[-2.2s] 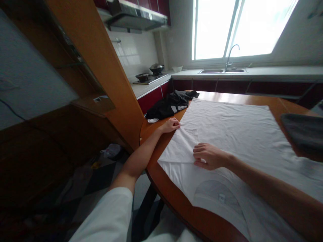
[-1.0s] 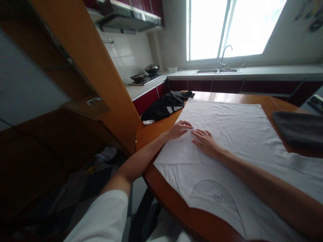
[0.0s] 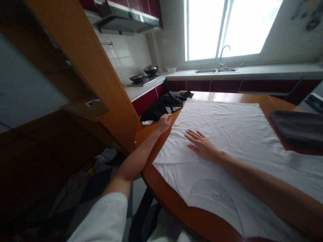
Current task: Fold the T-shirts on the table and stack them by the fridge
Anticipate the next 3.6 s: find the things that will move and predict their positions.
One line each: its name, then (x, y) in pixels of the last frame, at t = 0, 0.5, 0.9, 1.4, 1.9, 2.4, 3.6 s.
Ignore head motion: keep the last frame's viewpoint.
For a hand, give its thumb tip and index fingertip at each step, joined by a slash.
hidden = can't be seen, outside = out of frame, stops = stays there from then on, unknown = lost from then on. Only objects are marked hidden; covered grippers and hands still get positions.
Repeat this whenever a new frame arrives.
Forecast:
left hand: (172, 116)/(173, 114) (176, 123)/(176, 120) (174, 126)/(171, 128) (173, 126)/(173, 126) (176, 129)/(175, 123) (180, 125)/(185, 122) (186, 129)/(187, 121)
right hand: (188, 146)/(183, 136) (189, 146)/(185, 138) (189, 145)/(186, 138) (189, 145)/(186, 138) (189, 145)/(186, 138) (186, 156)/(177, 148) (185, 168)/(175, 154)

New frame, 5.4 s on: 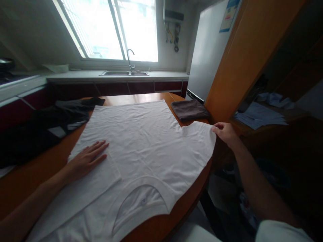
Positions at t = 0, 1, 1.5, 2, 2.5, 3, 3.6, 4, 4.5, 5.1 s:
white T-shirt: hidden (134, 138) (140, 136) (142, 134) (137, 136) (138, 139) (138, 139) (136, 143) (136, 144) (132, 144)
left hand: (104, 154)/(110, 143) (136, 160)/(143, 154) (152, 157)/(153, 159) (176, 146)/(181, 145) (208, 187)/(209, 161) (169, 140)/(168, 132) (120, 134)/(119, 128) (109, 149)/(112, 141) (108, 147)/(113, 142) (111, 149)/(114, 144)

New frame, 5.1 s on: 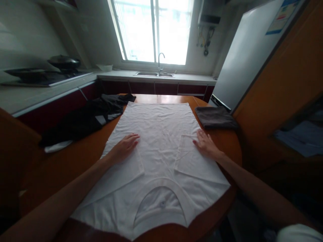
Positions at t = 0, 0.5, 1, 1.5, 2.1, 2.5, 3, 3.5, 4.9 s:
white T-shirt: (159, 141) (159, 141) (159, 141) (159, 141) (159, 141) (159, 141) (159, 141) (159, 141) (158, 153)
left hand: (139, 142)/(141, 138) (139, 143)/(141, 138) (138, 144)/(141, 138) (109, 132)/(111, 127) (128, 157)/(128, 144) (134, 161)/(137, 144) (131, 156)/(134, 142) (130, 156)/(133, 142) (113, 230)/(133, 222)
right hand: (194, 138)/(196, 130) (191, 142)/(192, 134) (193, 141)/(194, 133) (197, 139)/(198, 129) (193, 143)/(191, 136) (191, 142)/(190, 135) (205, 131)/(202, 124) (200, 154)/(196, 144) (213, 204)/(204, 206)

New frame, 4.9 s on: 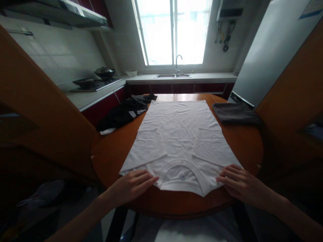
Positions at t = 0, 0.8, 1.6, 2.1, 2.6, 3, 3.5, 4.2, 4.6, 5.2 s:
white T-shirt: (179, 134) (179, 133) (180, 133) (179, 122) (178, 119) stops
left hand: (148, 184)/(160, 181) (125, 173)/(133, 171) (124, 149)/(128, 148) (146, 127)/(144, 127) (147, 123)/(144, 123) (146, 122)/(144, 123) (165, 118)/(164, 120) (179, 126)/(178, 121) stops
right hand: (226, 183)/(217, 183) (245, 174)/(236, 171) (244, 137)/(241, 141) (214, 124)/(216, 126) (213, 120)/(214, 121) (214, 120)/(214, 121) (191, 117)/(192, 119) (182, 123)/(182, 118) (191, 124)/(194, 119) (192, 131)/(194, 123)

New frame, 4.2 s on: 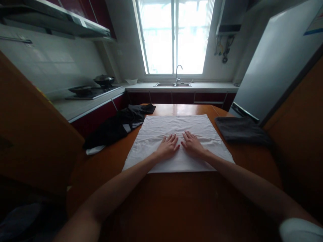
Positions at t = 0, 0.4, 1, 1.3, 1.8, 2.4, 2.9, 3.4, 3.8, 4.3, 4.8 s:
white T-shirt: (179, 143) (179, 143) (179, 143) (179, 143) (179, 143) (179, 143) (179, 143) (179, 143) (182, 149) stops
left hand: (179, 145)/(179, 137) (179, 145)/(178, 137) (179, 145)/(179, 137) (179, 145)/(179, 137) (184, 156)/(184, 144) (153, 153)/(153, 145) (150, 152)/(150, 145) (141, 156)/(142, 147) (125, 179)/(132, 172) (120, 173)/(130, 171) (122, 173)/(127, 174)
right hand: (183, 141)/(183, 134) (193, 142)/(196, 135) (195, 152)/(197, 141) (218, 148)/(219, 140) (198, 148)/(198, 141) unknown

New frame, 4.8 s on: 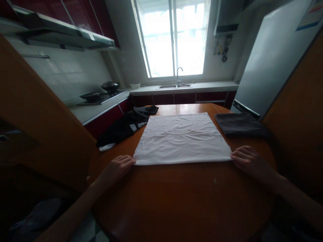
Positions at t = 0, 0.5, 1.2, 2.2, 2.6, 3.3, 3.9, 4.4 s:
white T-shirt: (181, 139) (181, 151) (180, 159) (181, 147) stops
left hand: (131, 164)/(135, 165) (117, 179)/(122, 180) (119, 137)/(120, 134) (145, 133)/(144, 133) (146, 133)/(146, 132) (183, 140)/(182, 133) (182, 139)/(181, 132) (172, 135)/(170, 130)
right hand: (235, 160)/(232, 161) (251, 172)/(245, 171) (242, 127)/(239, 127) (217, 130)/(215, 130) (215, 128)/(214, 128) (185, 139)/(186, 132) (198, 133)/(200, 128) (202, 132)/(204, 127)

